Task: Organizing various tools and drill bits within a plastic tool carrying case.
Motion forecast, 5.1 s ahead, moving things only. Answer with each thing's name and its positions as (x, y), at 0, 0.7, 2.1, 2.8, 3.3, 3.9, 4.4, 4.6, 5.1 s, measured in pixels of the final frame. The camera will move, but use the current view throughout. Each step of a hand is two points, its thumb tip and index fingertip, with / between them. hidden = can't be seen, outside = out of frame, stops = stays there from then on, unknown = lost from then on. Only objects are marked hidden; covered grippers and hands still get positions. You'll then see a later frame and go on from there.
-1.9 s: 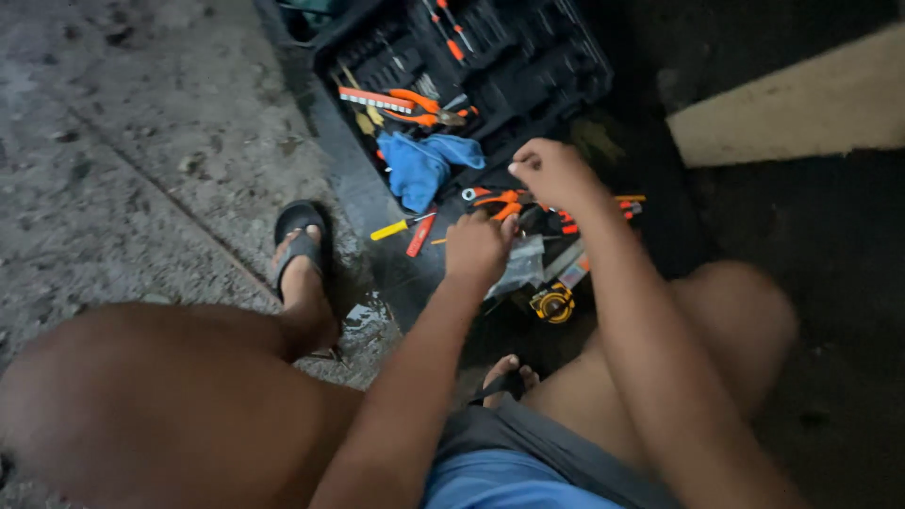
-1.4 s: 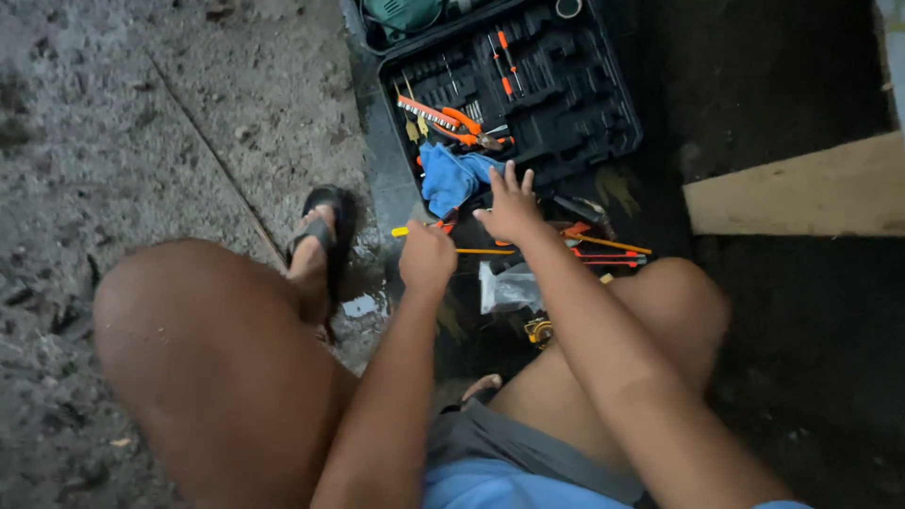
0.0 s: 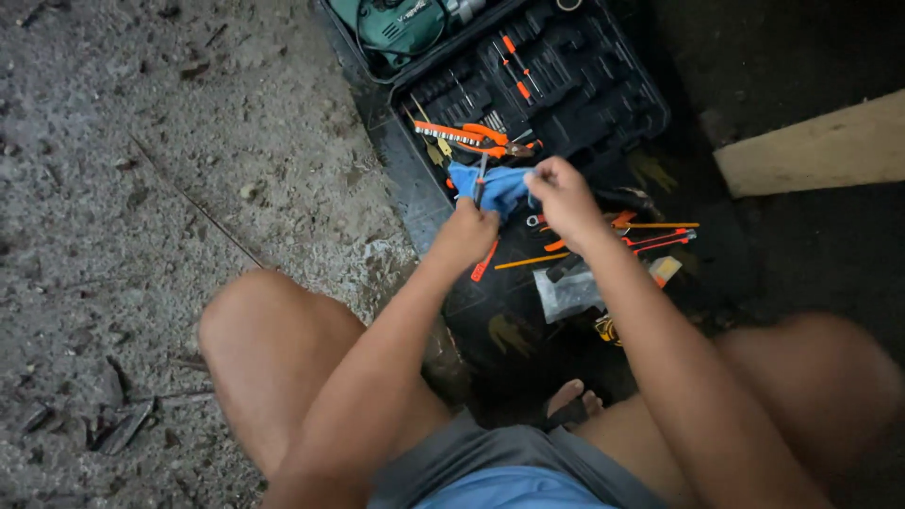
blue cloth: (498, 187) (517, 173) (530, 159) (541, 149) (525, 150) (537, 147) (533, 147) (527, 152) (538, 144)
orange and black flat screwdriver: (479, 184) (549, 146) (563, 163) (559, 175) (541, 140) (547, 177) stops
left hand: (492, 211)/(472, 210) (549, 195)/(536, 178) (563, 188)/(556, 202) (556, 186)/(548, 201) (534, 169)/(530, 183) (550, 185)/(542, 190) (536, 173)/(532, 189) (547, 183)/(541, 195) (551, 179)/(545, 193)
right hand: (528, 177)/(532, 179) (546, 160)/(523, 174) (584, 129)/(564, 132) (585, 123)/(569, 124) (540, 145)/(531, 143) (568, 128)/(554, 126) (549, 139)/(542, 142) (555, 132)/(545, 132) (565, 126)/(552, 123)

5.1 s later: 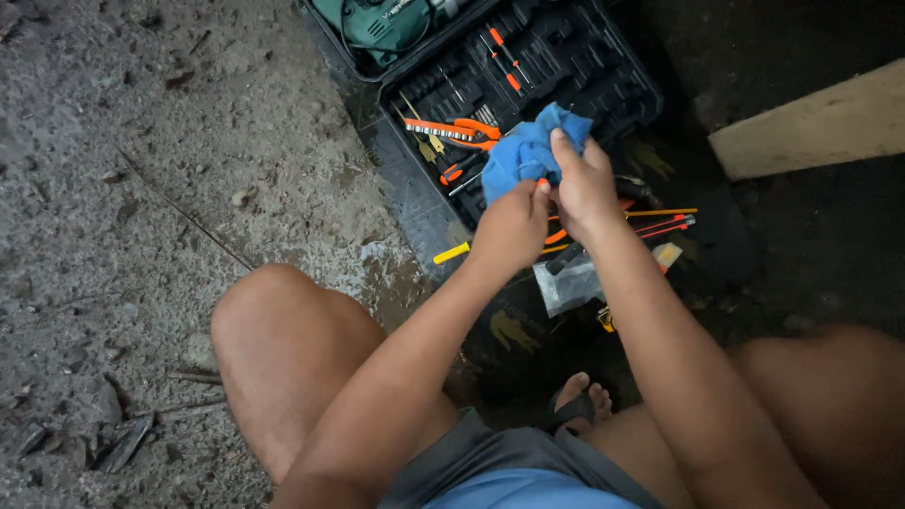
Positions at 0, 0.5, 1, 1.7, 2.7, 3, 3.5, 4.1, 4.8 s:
blue cloth: (532, 150) (527, 153) (526, 156) (507, 165) (534, 156) (538, 151) (534, 143) (545, 149) (514, 163)
orange and black flat screwdriver: (544, 181) (539, 183) (538, 190) (535, 141) (564, 177) (562, 174) (543, 170) (557, 179) (543, 182)
left hand: (547, 186)/(540, 200) (540, 187)/(535, 201) (541, 195)/(534, 209) (532, 185)/(527, 196) (562, 207)/(556, 219) (557, 204)/(552, 217) (543, 189)/(535, 198) (551, 206)/(536, 215) (539, 201)/(535, 215)
right hand: (558, 132)/(544, 129) (549, 140)/(539, 145) (551, 140)/(540, 140) (534, 147)/(523, 146) (578, 118)/(563, 122) (575, 119)/(563, 125) (563, 121)/(553, 122) (579, 119)/(567, 119) (555, 124)/(542, 120)

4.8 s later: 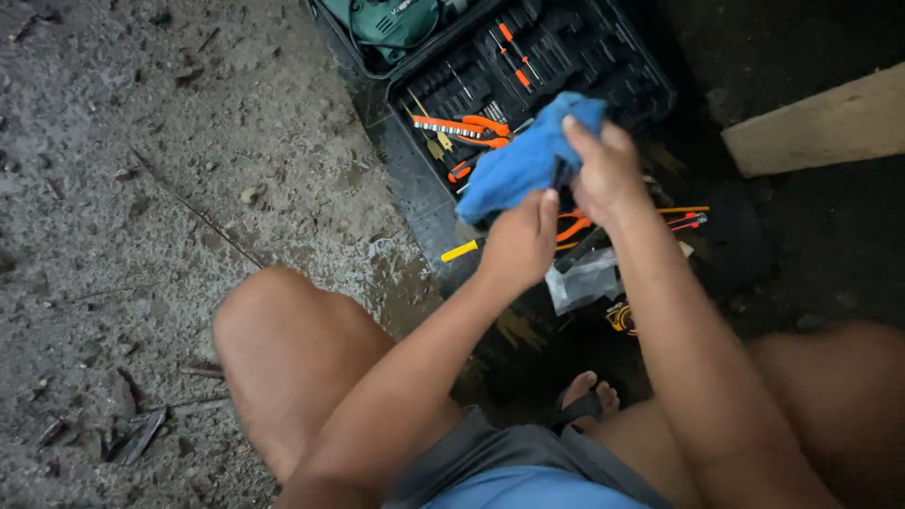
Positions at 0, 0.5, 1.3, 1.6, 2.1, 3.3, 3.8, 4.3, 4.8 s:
blue cloth: (527, 158) (535, 154) (607, 175) (612, 179) (617, 199) stops
orange and black flat screwdriver: (557, 178) (542, 178) (522, 165) (505, 180) (490, 221) (513, 211) (512, 197) (526, 176) (529, 172)
left hand: (552, 197)/(548, 211) (544, 191)/(541, 209) (510, 191)/(504, 198) (494, 202)/(485, 208) (474, 252)/(466, 240) (505, 241)/(492, 234) (500, 219)/(495, 227) (515, 216)/(508, 217) (517, 161)/(513, 159)
right hand: (570, 118)/(557, 114) (545, 138)/(539, 138) (620, 187)/(635, 174) (589, 216)/(608, 178) (535, 264)/(539, 233) (516, 251)/(519, 204) (512, 215)/(517, 197) (527, 191)/(529, 189) (541, 186)/(533, 176)

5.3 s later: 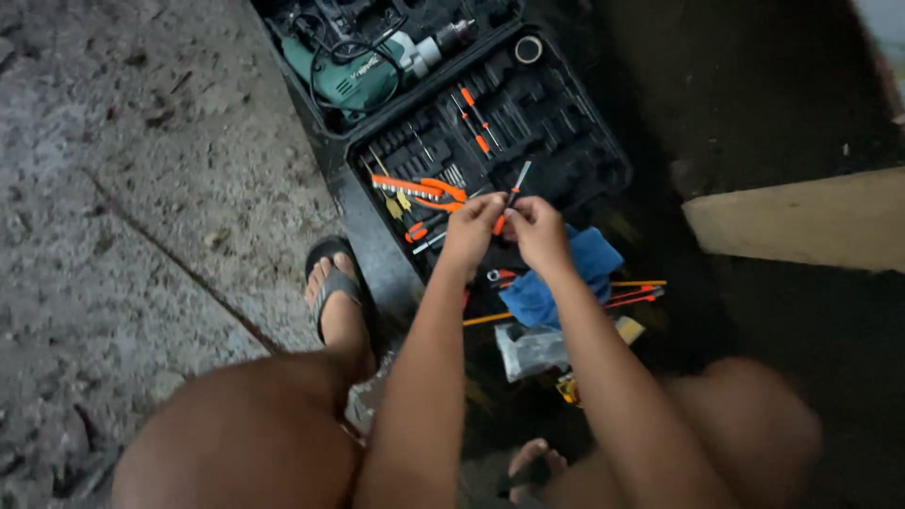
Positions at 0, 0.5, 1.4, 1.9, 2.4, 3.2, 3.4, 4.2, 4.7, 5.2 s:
orange and black flat screwdriver: (511, 199) (499, 157) (516, 166) (508, 173) (497, 141) (500, 122) (501, 120) (503, 134) (502, 134) (497, 130)
left hand: (498, 200)/(505, 197) (484, 156)/(490, 143) (503, 144)/(493, 138) (515, 185)/(519, 186) (483, 131)/(483, 121) (496, 106)/(478, 103) (503, 109)/(479, 101) (496, 124)/(481, 111) (489, 158)/(480, 134) (492, 182)/(476, 160)
right hand: (508, 211)/(510, 206) (523, 152)/(540, 136) (524, 180)/(528, 183) (508, 162)/(512, 153) (502, 150)/(507, 135) (510, 137)/(520, 136) (508, 135)/(522, 133) (515, 147)/(527, 141) (512, 143)/(524, 139) (511, 142)/(519, 140)

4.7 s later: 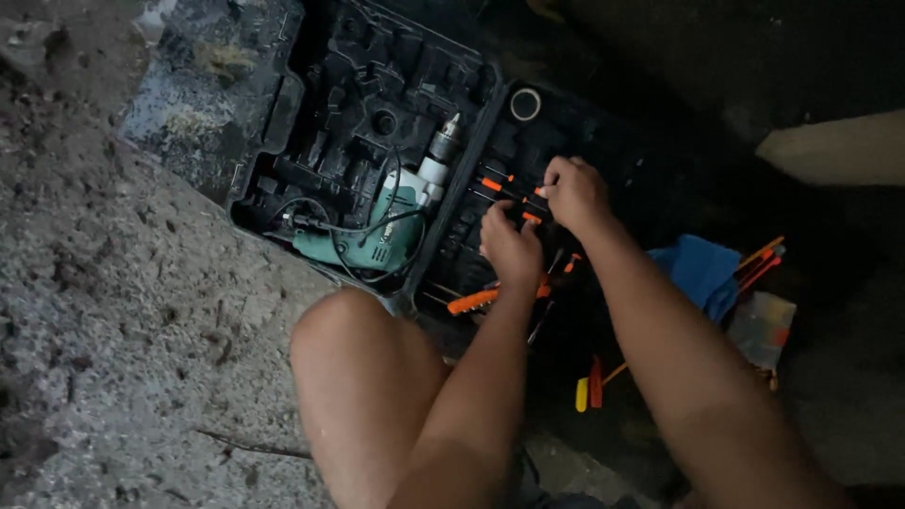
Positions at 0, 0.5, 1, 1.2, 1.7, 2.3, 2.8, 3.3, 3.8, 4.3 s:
blue cloth: (701, 276) (701, 276) (653, 272) (669, 276) (676, 221) (700, 212) (729, 228) (703, 230) (694, 232) (659, 222)
orange needle-nose pliers: hidden hidden hidden hidden (657, 300) (657, 300) (657, 300) (695, 321) (713, 357) (761, 397)
small clear plastic bag: (715, 366) (715, 366) (715, 366) (715, 366) (715, 366) (715, 366) (715, 366) (715, 366) (715, 366) (742, 351)
left hand: (531, 223)/(508, 205) (556, 251)/(527, 240) (575, 340)/(564, 338) (573, 353)/(561, 354) (627, 352)/(618, 351) (671, 333)/(663, 322) (720, 356)/(691, 332) (702, 343)/(665, 314) (672, 351)/(659, 340) (752, 372)/(717, 341)
right hand: (540, 189)/(552, 181) (545, 196)/(550, 187) (677, 301)/(693, 234) (695, 263)/(700, 245) (736, 200)/(751, 172) (797, 192)/(787, 183) (830, 211)/(813, 193) (772, 232)/(775, 214) (758, 244)/(761, 224) (721, 280)/(715, 244)

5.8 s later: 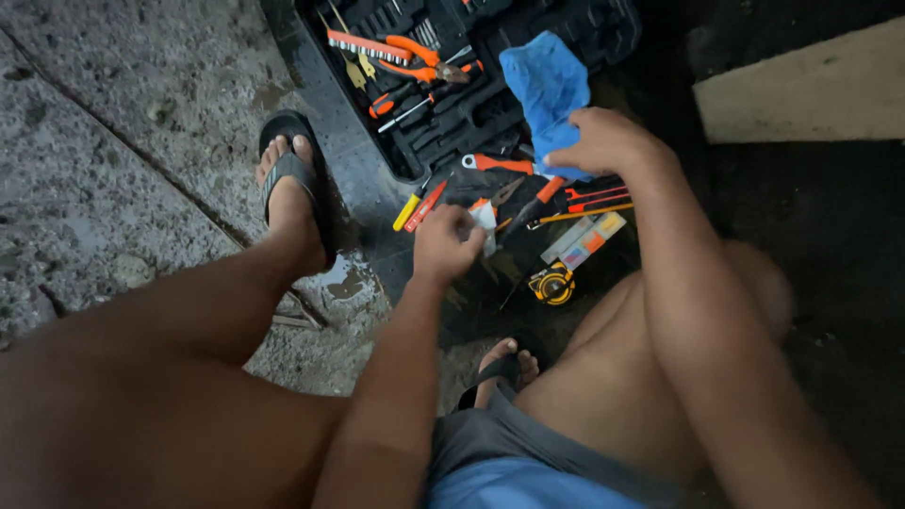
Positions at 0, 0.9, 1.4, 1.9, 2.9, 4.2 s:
blue cloth: (549, 96) (545, 83) (569, 73) (567, 80) (565, 82) (571, 95)
small clear plastic bag: (481, 223) (423, 243) stops
yellow-handled screwdriver: (406, 212) (406, 212) (406, 212) (406, 212) (406, 212) (438, 205)
left hand: (478, 232)/(467, 227) (491, 202)/(485, 159) (518, 198)/(509, 136) (513, 199)/(503, 148) (488, 214)/(478, 191) (440, 213)/(431, 200)
right hand: (551, 166)/(572, 128) (540, 173)/(578, 119) (623, 59)/(646, 44) (570, 108)/(593, 87) (552, 138)/(569, 98) (505, 184)/(500, 155)

